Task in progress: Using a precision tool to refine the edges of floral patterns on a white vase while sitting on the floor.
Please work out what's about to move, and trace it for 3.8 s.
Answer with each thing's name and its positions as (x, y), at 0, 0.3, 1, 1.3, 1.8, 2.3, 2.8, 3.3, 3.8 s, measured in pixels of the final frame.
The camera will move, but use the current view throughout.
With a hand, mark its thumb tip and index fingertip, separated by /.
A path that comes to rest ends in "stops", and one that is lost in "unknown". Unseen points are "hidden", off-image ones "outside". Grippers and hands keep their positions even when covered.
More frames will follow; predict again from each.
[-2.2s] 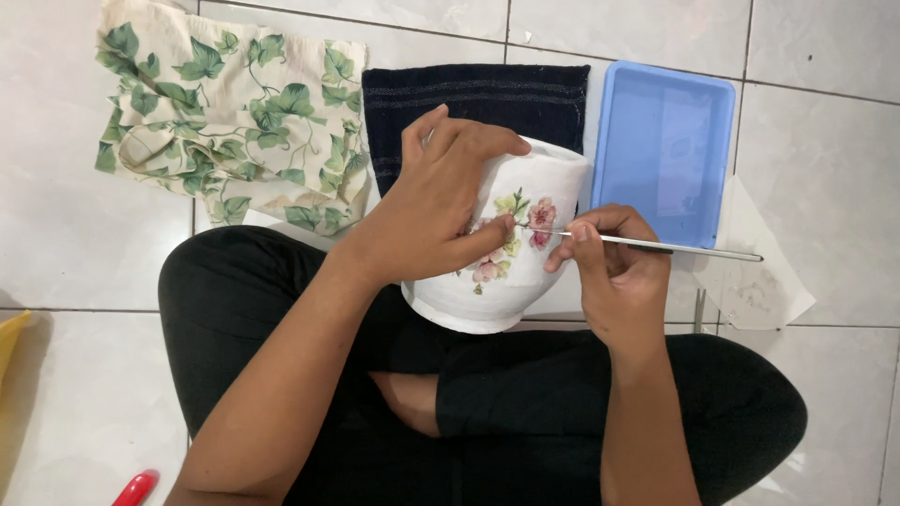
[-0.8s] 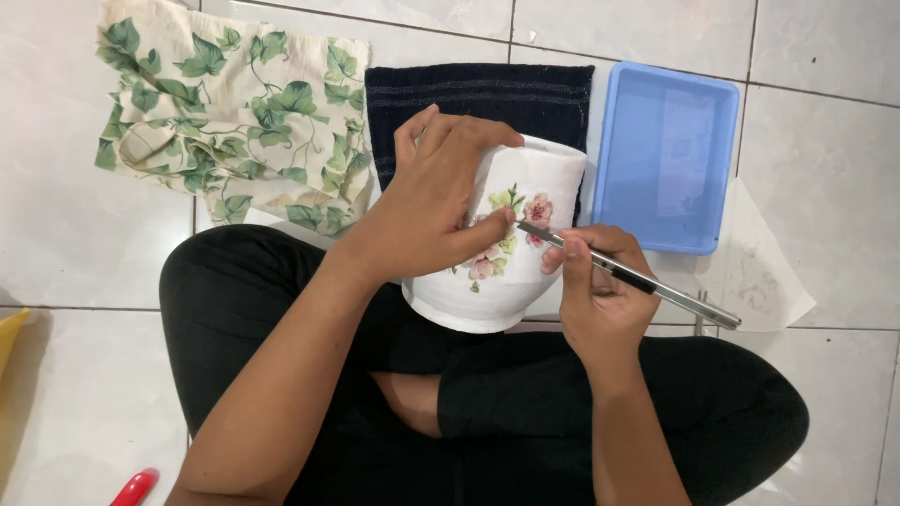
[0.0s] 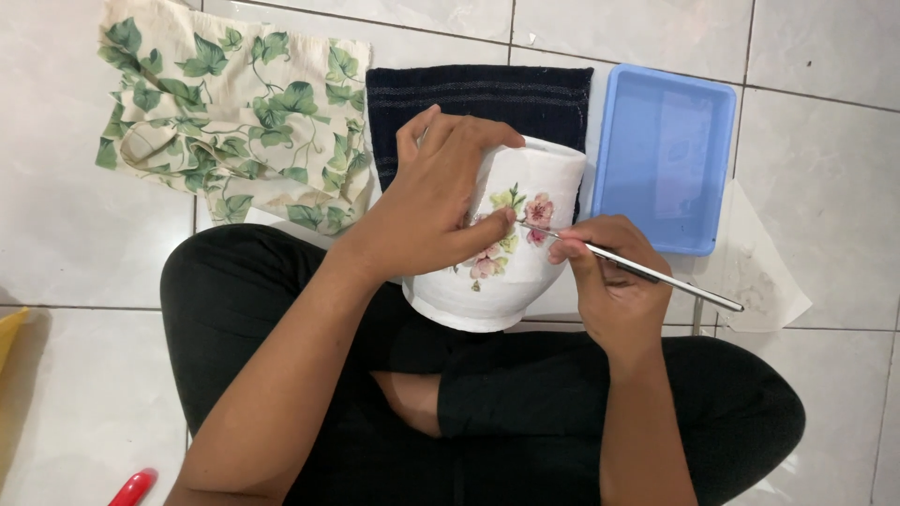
slim metal craft knife: (629, 264) (632, 263) (623, 275) (610, 286) (588, 303) (596, 315) (630, 258) (624, 252) (633, 257)
right hand: (559, 244)/(565, 235) (569, 244)/(573, 234) (553, 248)/(562, 237) (552, 248)/(560, 242) (541, 253)/(546, 247) (544, 270)/(552, 258) (563, 239)/(560, 243) stops

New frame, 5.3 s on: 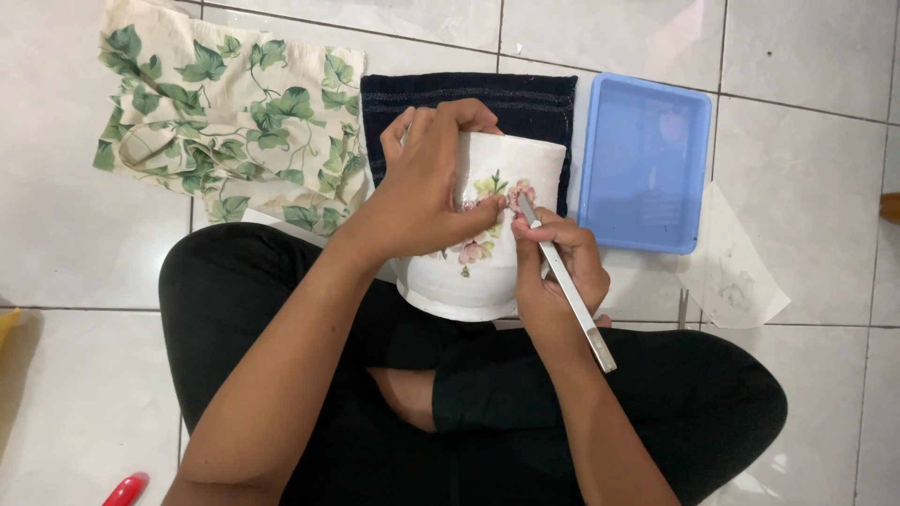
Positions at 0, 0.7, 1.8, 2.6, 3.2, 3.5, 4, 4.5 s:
white vase with pink floral pattern: (478, 225) (454, 207) stops
slim metal craft knife: (565, 282) (628, 289) (623, 290) (622, 294) (660, 295) (624, 281) hidden hidden
left hand: (493, 207)/(488, 128) (542, 269)/(530, 249) (564, 272)/(563, 259) (571, 251)/(573, 251) (559, 240)/(549, 235) (563, 246)/(559, 253) (506, 264)/(530, 255) (523, 292)/(523, 293)
right hand: (515, 232)/(536, 232) (575, 252)/(599, 257) (570, 253)/(584, 259) (568, 269)/(587, 257) (668, 257)/(603, 261) (604, 250)/(575, 299) (545, 268)/(532, 253) (571, 287)/(562, 273)

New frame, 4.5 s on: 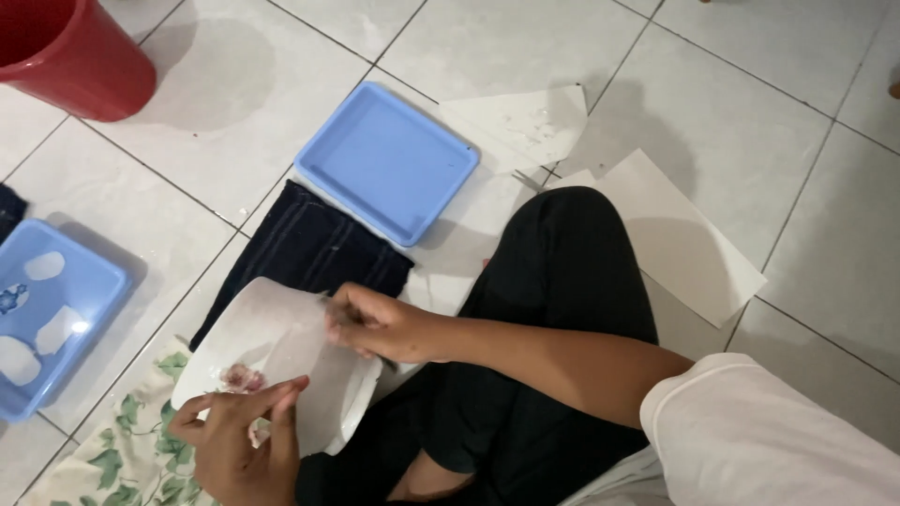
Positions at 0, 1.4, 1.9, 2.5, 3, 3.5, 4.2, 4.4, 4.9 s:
white vase with pink floral pattern: (281, 365) (281, 365) (286, 379) (283, 381) (300, 356) (294, 361) (286, 362) stops
slim metal craft knife: hidden hidden hidden (368, 86) (287, 267) (313, 276) (275, 294) (274, 292) (287, 292)
left hand: (298, 387)/(288, 395) (79, 429)/(104, 415) (135, 419)/(156, 368) (185, 417)/(158, 375) (165, 384)/(205, 363) (171, 402)/(175, 363) (179, 423)/(151, 372) (182, 423)/(146, 375) (189, 417)/(153, 376)

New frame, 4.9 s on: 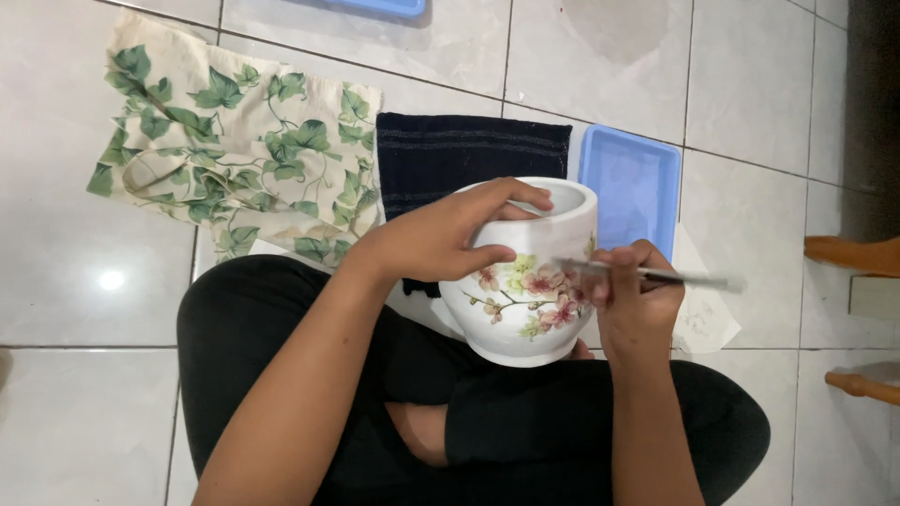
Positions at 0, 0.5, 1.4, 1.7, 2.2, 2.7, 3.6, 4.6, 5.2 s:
slim metal craft knife: (647, 274) (636, 315) (620, 329) (601, 322) (604, 320) (608, 315) (629, 311) (629, 261) (633, 254)
left hand: (501, 251)/(548, 208) (512, 265)/(523, 235) (514, 269)/(521, 250) (516, 265)/(518, 246) (516, 264)/(523, 240) (516, 265)/(523, 236) (514, 261)/(520, 238) (508, 253)/(510, 241) (505, 258)/(510, 245)
right hand: (618, 250)/(602, 266) (618, 274)/(607, 299) (590, 282)/(586, 300) (575, 282)/(573, 297) (570, 282)/(572, 296) (571, 281)/(575, 293) (580, 275)/(585, 291) (569, 251)/(585, 260) (575, 254)/(590, 261)

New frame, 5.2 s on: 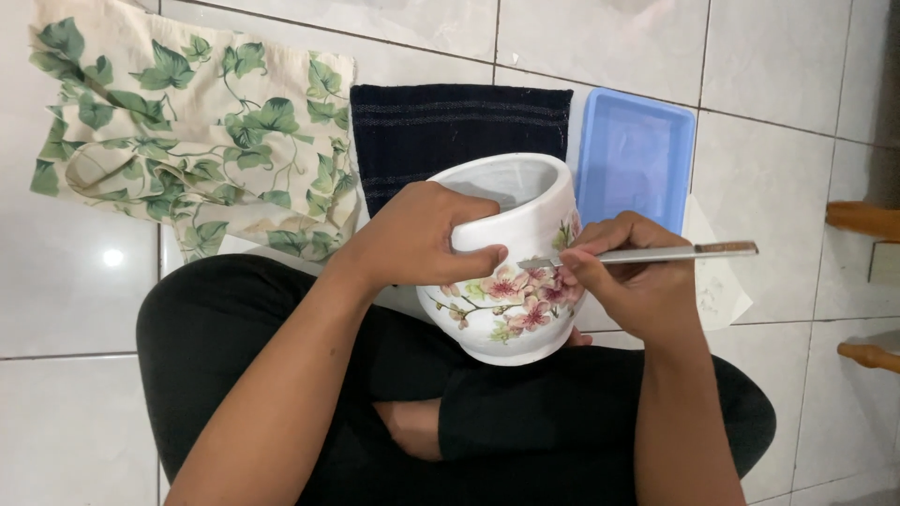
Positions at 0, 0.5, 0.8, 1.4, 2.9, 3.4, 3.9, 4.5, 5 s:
slim metal craft knife: (637, 256) (645, 242) (644, 241) (639, 244) (620, 310) (648, 281) (652, 246) (645, 226) (647, 211)
left hand: (494, 258)/(500, 240) (495, 262)/(496, 243) (495, 262)/(494, 242) (488, 262)/(488, 245) (487, 259)/(476, 244) (485, 258)/(483, 241) (493, 217)/(466, 238) stops
right hand: (572, 254)/(589, 261) (583, 241)/(594, 248) (585, 240)/(598, 247) (589, 234)/(597, 254) (590, 268)/(586, 297) (593, 252)/(600, 274) (582, 241)/(597, 253) (582, 240)/(595, 242) (586, 232)/(600, 231)

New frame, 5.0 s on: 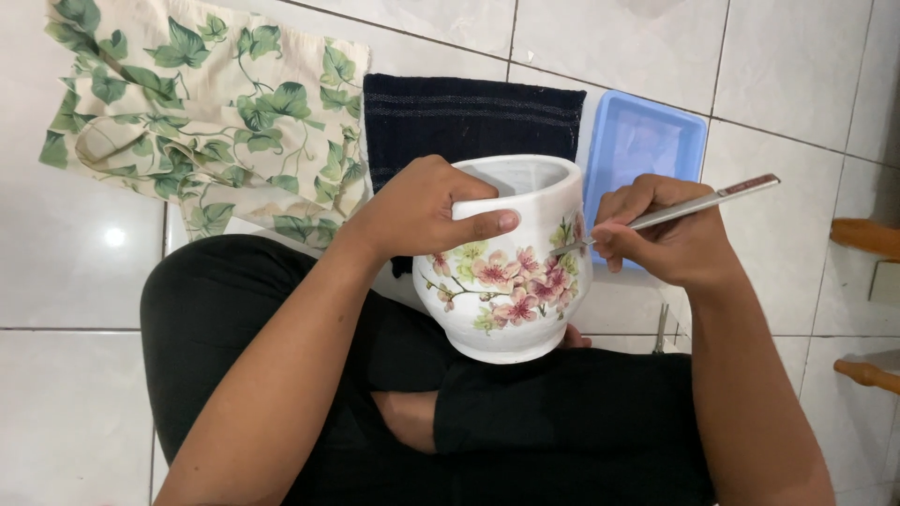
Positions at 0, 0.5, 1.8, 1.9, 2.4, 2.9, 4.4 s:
slim metal craft knife: (664, 215) (625, 147) (648, 197) (636, 224) (609, 314) (604, 309) (617, 280)
left hand: (514, 218)/(476, 238) (508, 220)/(466, 236) (508, 220)/(464, 236) (508, 220)/(468, 240) (499, 219)/(464, 239) (500, 219)/(471, 239) (509, 225)/(506, 220)
right hand: (601, 234)/(615, 234) (584, 230)/(580, 213) (599, 247)/(596, 224) (597, 242)/(612, 227) (560, 280)/(592, 294) (556, 272)/(582, 287) (596, 251)/(603, 263)

